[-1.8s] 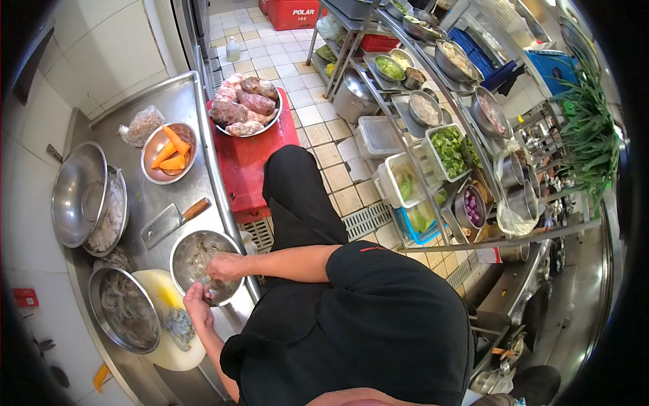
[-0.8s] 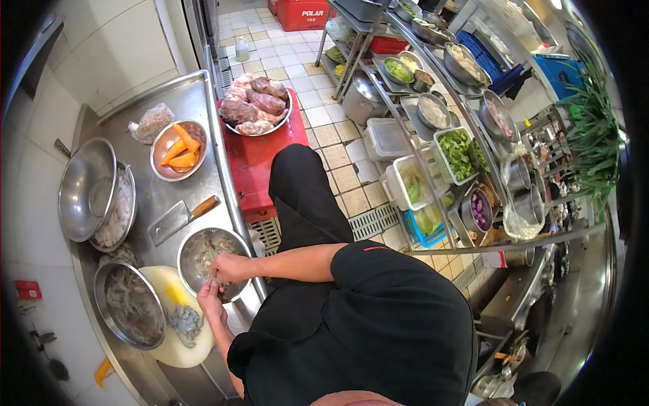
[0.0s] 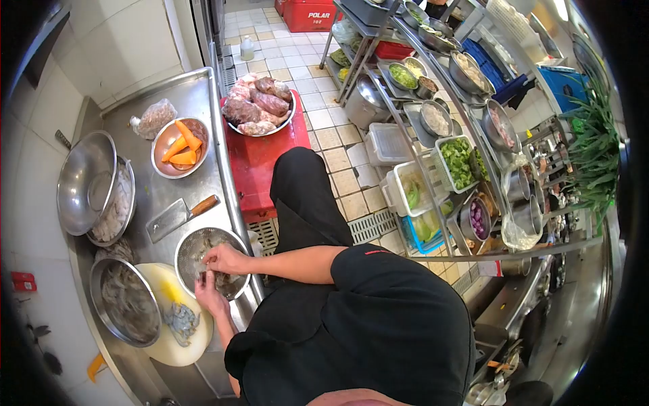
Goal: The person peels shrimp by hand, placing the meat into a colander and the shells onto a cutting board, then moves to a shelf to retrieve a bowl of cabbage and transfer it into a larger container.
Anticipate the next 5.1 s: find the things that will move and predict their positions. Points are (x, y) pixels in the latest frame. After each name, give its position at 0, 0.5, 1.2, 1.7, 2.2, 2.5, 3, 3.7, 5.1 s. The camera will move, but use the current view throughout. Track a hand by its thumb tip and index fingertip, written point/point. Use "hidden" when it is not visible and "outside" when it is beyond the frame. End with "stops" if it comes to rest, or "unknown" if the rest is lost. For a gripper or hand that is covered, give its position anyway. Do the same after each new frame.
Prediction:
raw grey shrimp: (204, 271) (209, 272) (214, 272) (211, 288) (207, 293) (179, 333) hidden hidden hidden
raw grey shrimp: hidden hidden hidden hidden hidden hidden (119, 298) (144, 295) (196, 283)
left hand: (208, 272)/(203, 265) (214, 274)/(211, 272) (221, 278)/(217, 270) (217, 288)/(212, 282) (211, 292)/(209, 290) (181, 330)/(175, 328) (120, 301)/(115, 300) (142, 301)/(135, 295) (194, 287)/(194, 282)
right hand: (211, 268)/(208, 263) (215, 271)/(219, 267) (219, 269)/(221, 266) (215, 252)/(220, 250) (214, 274)/(215, 276) (209, 273)/(217, 275) (217, 278)/(220, 276) (208, 271)/(208, 266) (210, 273)/(206, 268)

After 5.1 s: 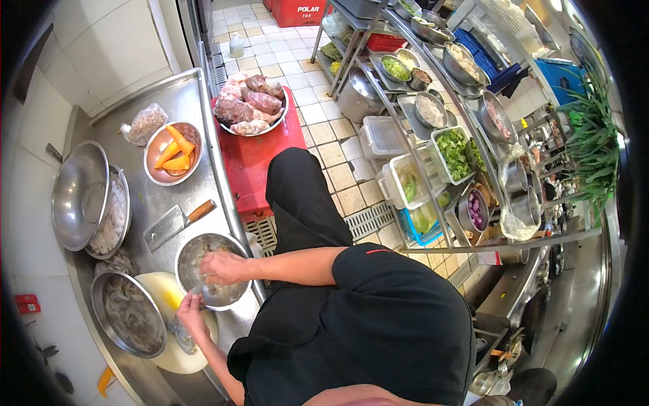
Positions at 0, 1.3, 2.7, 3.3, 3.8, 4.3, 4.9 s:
raw grey shrimp: (198, 290) (210, 287) (210, 285) (217, 289) (218, 288) (217, 285) (216, 294)
left hand: (196, 295)/(196, 289) (207, 287)/(207, 282) (214, 280)/(205, 277) (220, 288)/(214, 279) (223, 294)/(213, 283) (220, 291)/(212, 283) (217, 292)/(216, 291)
right hand: (211, 281)/(207, 276) (214, 279)/(219, 284) (214, 279)/(215, 275) (220, 283)/(224, 279) (222, 276)/(224, 271) (214, 276)/(220, 274) (216, 286)/(220, 287)

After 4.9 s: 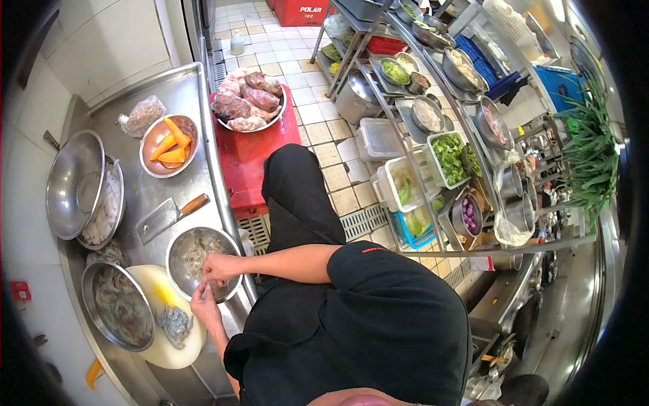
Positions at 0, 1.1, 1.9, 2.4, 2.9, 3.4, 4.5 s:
raw grey shrimp: (206, 288) (168, 329) hidden hidden hidden hidden hidden
raw grey shrimp: hidden hidden (128, 303) (173, 272) (194, 267) (200, 276) (204, 279)
left hand: (208, 287)/(206, 286) (168, 330)/(161, 328) (132, 313)/(126, 306) (180, 282)/(170, 275) (194, 274)/(188, 267) (197, 278)/(198, 274) (202, 282)/(205, 276)
right hand: (207, 280)/(211, 282) (209, 273)/(213, 274) (216, 275)/(216, 274) (183, 271)/(185, 275) (198, 273)/(203, 276) (210, 280)/(211, 273) (208, 272)/(208, 272)

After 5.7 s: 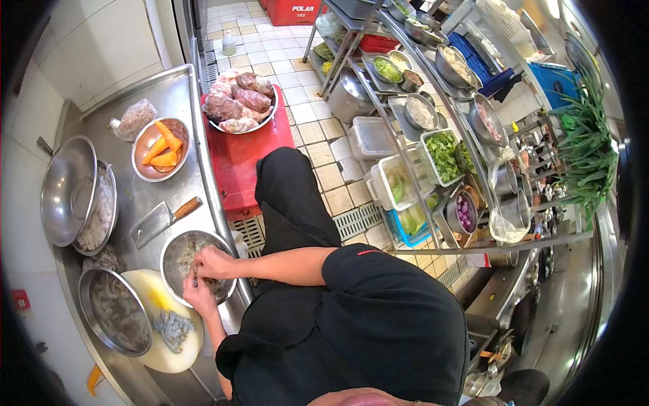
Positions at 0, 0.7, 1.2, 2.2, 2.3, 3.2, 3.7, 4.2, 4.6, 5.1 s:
raw grey shrimp: (196, 278) (201, 284) (192, 306) hidden hidden hidden hidden hidden hidden hidden
raw grey shrimp: hidden hidden hidden hidden hidden (182, 277) (190, 280) (190, 284) (194, 288) (188, 281)
left hand: (200, 274)/(192, 268) (204, 289)/(196, 280) (196, 310)/(188, 303) (138, 310)/(133, 312) (137, 310)/(131, 311) (181, 283)/(177, 276) (189, 285)/(191, 280) (191, 286)/(194, 283) (194, 288)/(198, 287) (181, 283)/(177, 279)
right hand: (200, 270)/(203, 265) (206, 274)/(207, 269) (192, 300)/(195, 298) (212, 268)/(208, 265) (214, 274)/(212, 271) (194, 281)/(184, 269) (202, 285)/(202, 279) (197, 284)/(196, 281) (202, 286)/(204, 283) (207, 281)/(212, 281)

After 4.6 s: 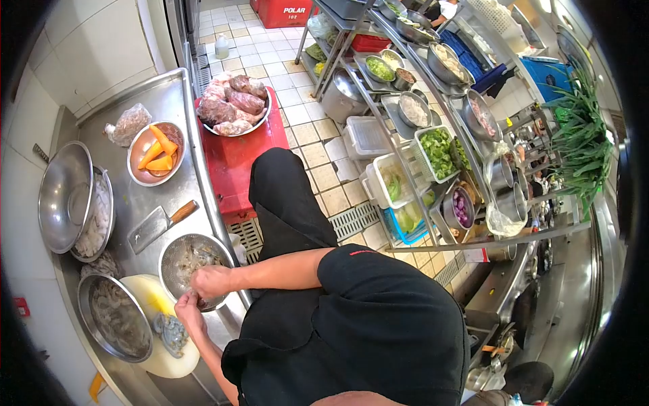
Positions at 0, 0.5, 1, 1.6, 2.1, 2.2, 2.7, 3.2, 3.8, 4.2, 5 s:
raw grey shrimp: (193, 291) (187, 285) (191, 281) (194, 287) (198, 289) (199, 287) (195, 294) (175, 332) hidden hidden hidden
raw grey shrimp: hidden hidden hidden hidden hidden hidden hidden hidden (114, 344) (131, 332) (177, 297)
left hand: (193, 292)/(197, 290) (180, 287)/(176, 283) (188, 283)/(182, 276) (199, 284)/(191, 281) (204, 289)/(194, 281) (205, 292)/(193, 283) (198, 293)/(194, 290) (178, 328)/(172, 328) (116, 347)/(110, 345) (118, 352)/(114, 352) (176, 299)/(167, 294)
right hand: (201, 289)/(203, 286) (206, 285)/(210, 284) (193, 279)/(190, 275) (200, 282)/(204, 278) (203, 281)/(206, 278) (204, 276)/(208, 273) (192, 273)/(203, 270) (195, 281)/(199, 284) (203, 283)/(210, 279) (205, 281)/(208, 278) (195, 296)/(192, 290)

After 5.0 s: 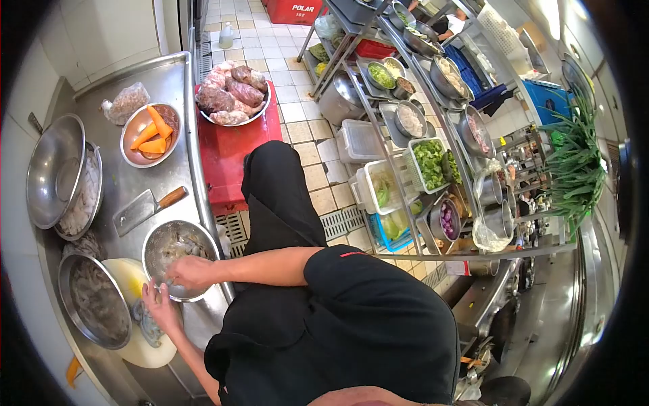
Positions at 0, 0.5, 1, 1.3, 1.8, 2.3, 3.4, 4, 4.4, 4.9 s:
raw grey shrimp: (159, 284) (163, 288) (174, 291) (174, 291) (174, 290) (171, 286) (172, 281) (178, 282) (181, 286) (153, 333)
left hand: (157, 286)/(149, 280) (156, 291)/(159, 290) (175, 287)/(178, 285) (176, 291)/(180, 290) (174, 290)/(177, 286) (171, 289)/(168, 281) (178, 276)/(165, 271) (183, 282)/(176, 277) (184, 292)/(176, 283) (155, 331)/(145, 327)
right hand: (178, 285)/(175, 279) (185, 279)/(186, 276) (182, 288)/(184, 283) (183, 291)/(185, 287) (180, 288)/(184, 284) (176, 279)/(180, 286) (175, 275)/(178, 271) (183, 279)/(188, 275) (184, 270)/(185, 266) (182, 264)/(182, 261)

